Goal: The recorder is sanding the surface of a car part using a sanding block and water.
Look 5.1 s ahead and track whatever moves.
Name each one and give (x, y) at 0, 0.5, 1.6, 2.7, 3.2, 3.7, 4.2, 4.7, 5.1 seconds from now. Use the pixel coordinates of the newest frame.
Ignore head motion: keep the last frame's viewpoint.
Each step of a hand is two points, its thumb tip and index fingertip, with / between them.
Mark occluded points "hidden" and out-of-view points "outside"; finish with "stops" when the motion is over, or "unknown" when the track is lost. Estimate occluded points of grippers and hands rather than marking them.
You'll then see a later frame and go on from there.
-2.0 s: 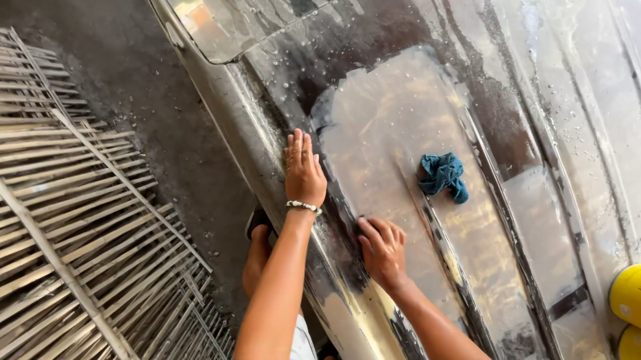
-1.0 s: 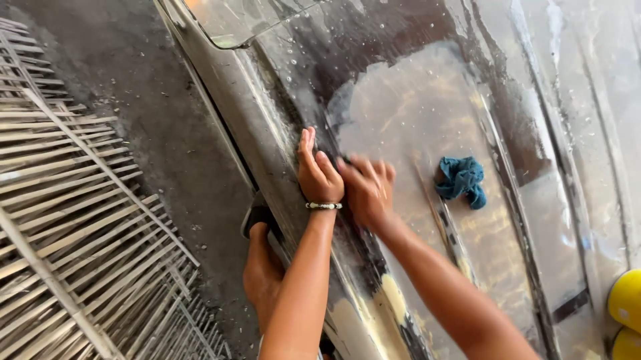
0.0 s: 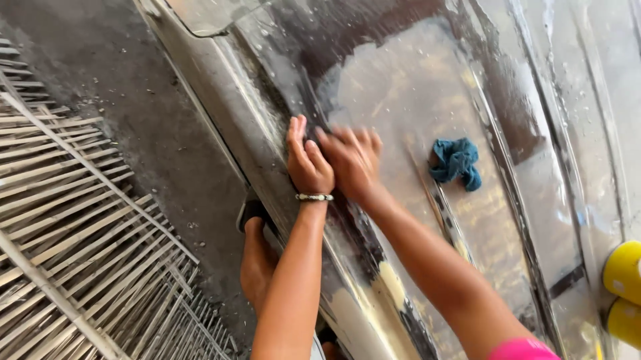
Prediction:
small black sanding block: (322, 135) (308, 108) (346, 147) (366, 194) (361, 172) (364, 183) (383, 231) (379, 218) (392, 241)
left hand: (310, 141)/(296, 119) (307, 139)/(285, 118) (309, 143)/(303, 116) (305, 142)/(302, 114) (308, 140)/(306, 114) (307, 138)/(303, 112) (321, 138)/(311, 111) (329, 137)/(319, 115) (327, 140)/(321, 119)
right hand: (326, 153)/(321, 134) (311, 124)/(302, 103) (340, 160)/(337, 145) (357, 204)/(353, 192) (348, 182)/(343, 168) (360, 195)/(353, 183) (376, 243)/(371, 232) (371, 225)/(367, 216) (382, 247)/(380, 238)

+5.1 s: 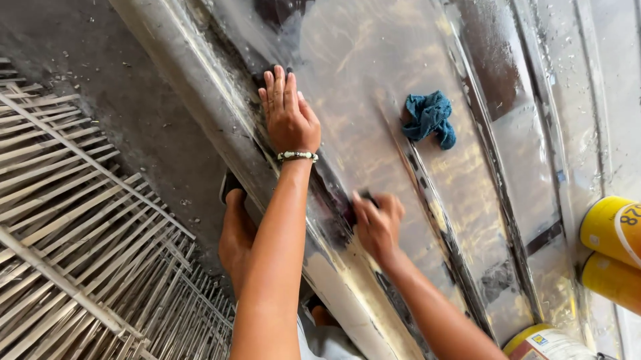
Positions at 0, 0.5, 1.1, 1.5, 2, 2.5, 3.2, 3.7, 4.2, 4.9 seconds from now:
small black sanding block: (366, 199) (347, 157) outside (315, 7) outside (338, 46) (328, 60) (321, 70) (313, 42) (303, 36)
blue rag: (429, 117) (429, 117) (429, 117) (429, 117) (429, 117) (429, 117) (414, 98) (400, 95) (277, 72) (281, 64)
left hand: (294, 96)/(287, 73) (293, 96)/(279, 69) (297, 102)/(283, 71) (297, 100)/(285, 70) (300, 104)/(287, 73) (297, 105)/(286, 76) (411, 113)/(431, 95) (404, 97)/(387, 101) (285, 67)/(265, 52) (289, 53)/(270, 41)
right hand: (356, 206)/(353, 197) (342, 168)/(335, 156) (317, 10)/outside (319, 19)/(312, 5) outside (334, 68)/(329, 46) (369, 142)/(377, 131) (319, 88)/(311, 71) (317, 59)/(310, 41) (307, 39)/(298, 22)

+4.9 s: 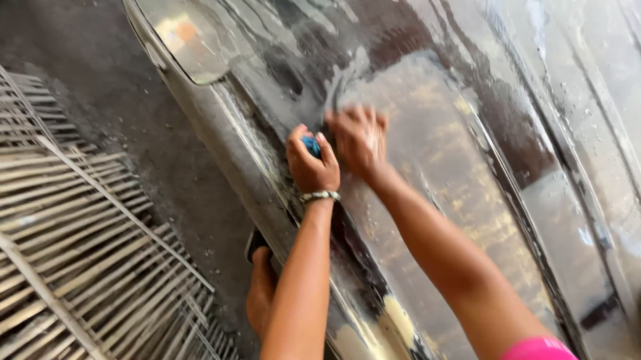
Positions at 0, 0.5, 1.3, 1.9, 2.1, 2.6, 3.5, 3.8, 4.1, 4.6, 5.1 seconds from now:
small black sanding block: (330, 118) (345, 77) (330, 105) (358, 60) (336, 94) (346, 77) (329, 125) (337, 122) (331, 96) (330, 136) (326, 117)
blue rag: (311, 146) (311, 144) (312, 145) (312, 145) (311, 145) (310, 144) (311, 141) stops
left hand: (318, 134)/(302, 125) (318, 131)/(308, 134) (320, 131)/(307, 132) (321, 132)/(307, 133) (320, 131)/(306, 131) (319, 132)/(306, 133) (319, 128)/(307, 128) (318, 128)/(306, 128) (310, 125)/(298, 126) (313, 126)/(303, 126) (305, 131)/(298, 126)
right hand: (333, 120)/(325, 108) (346, 82)/(344, 72) (343, 114)/(337, 102) (363, 69)/(358, 62) (348, 99)/(341, 90) (357, 84)/(352, 74) (333, 129)/(328, 111) (343, 136)/(337, 117) (334, 106)/(330, 97) (333, 145)/(326, 129) (332, 127)/(326, 114)

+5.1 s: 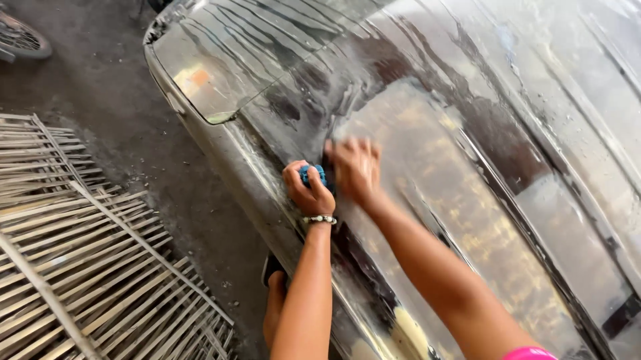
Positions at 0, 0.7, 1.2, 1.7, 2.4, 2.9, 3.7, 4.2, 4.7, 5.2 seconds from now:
small black sanding block: (329, 152) (353, 226) (363, 233) (362, 224) (356, 103) (373, 88) (364, 85) (344, 120) (363, 111) (387, 70)
blue rag: (312, 175) (307, 174) (308, 176) (317, 175) (334, 180) (340, 181) (338, 175) stops
left hand: (310, 167)/(304, 163) (306, 164)/(298, 162) (311, 166)/(302, 164) (323, 167)/(315, 164) (339, 173)/(331, 162) (344, 174)/(338, 160) (342, 166)/(334, 155) stops
right hand: (336, 160)/(329, 149) (354, 240)/(347, 226) (361, 243)/(353, 229) (360, 230)/(352, 217) (365, 108)/(362, 99) (374, 95)/(375, 85) (364, 97)/(360, 88) (348, 129)/(343, 115) (370, 118)/(363, 104) (390, 78)/(389, 71)

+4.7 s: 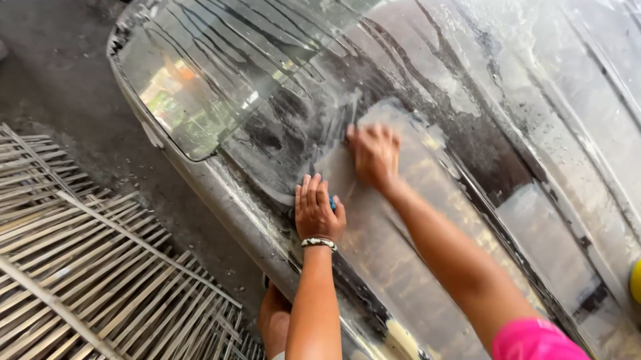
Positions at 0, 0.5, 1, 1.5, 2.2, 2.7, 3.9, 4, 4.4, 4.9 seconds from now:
small black sanding block: (351, 137) (372, 92) (353, 132) (348, 125) (369, 125) (380, 92) (389, 108) (396, 143) (401, 135) (397, 110)
blue rag: (332, 203) (331, 205) (331, 204) (331, 205) (331, 203) (330, 202) (373, 167) (375, 176) (373, 167) (374, 165)
left hand: (334, 196)/(323, 180) (334, 198)/(323, 183) (333, 198)/(323, 182) (333, 197)/(323, 183) (332, 195)/(323, 181) (331, 196)/(327, 183) (387, 164)/(375, 147) (383, 175)/(373, 153) (380, 167)/(370, 147) (380, 166)/(370, 146)
right hand: (357, 143)/(350, 130) (375, 100)/(374, 93) (352, 145)/(350, 133) (355, 134)/(347, 121) (372, 128)/(372, 123) (381, 98)/(381, 89) (391, 117)/(389, 103) (395, 148)/(393, 134) (400, 143)/(396, 131) (401, 124)/(399, 105)

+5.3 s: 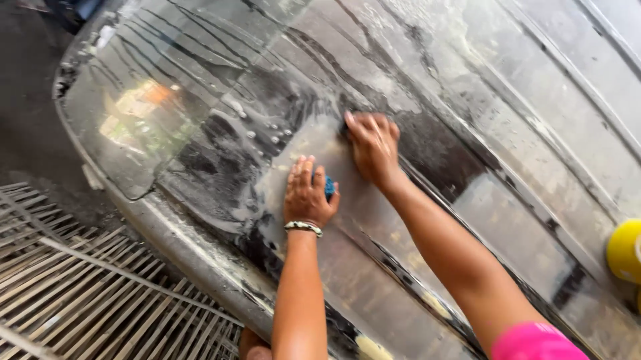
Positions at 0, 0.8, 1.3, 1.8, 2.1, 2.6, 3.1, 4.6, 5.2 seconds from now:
small black sanding block: (347, 125) (347, 111) (362, 141) (378, 169) (390, 147) (399, 141) (364, 118) (377, 139) (372, 144)
right hand: (350, 135)/(346, 116) (352, 124)/(351, 107) (364, 152)/(364, 130) (378, 176)/(381, 158) (389, 155)/(393, 138) (398, 150)/(396, 141) (370, 120)/(369, 119) (381, 148)/(373, 130) (377, 160)/(374, 142)

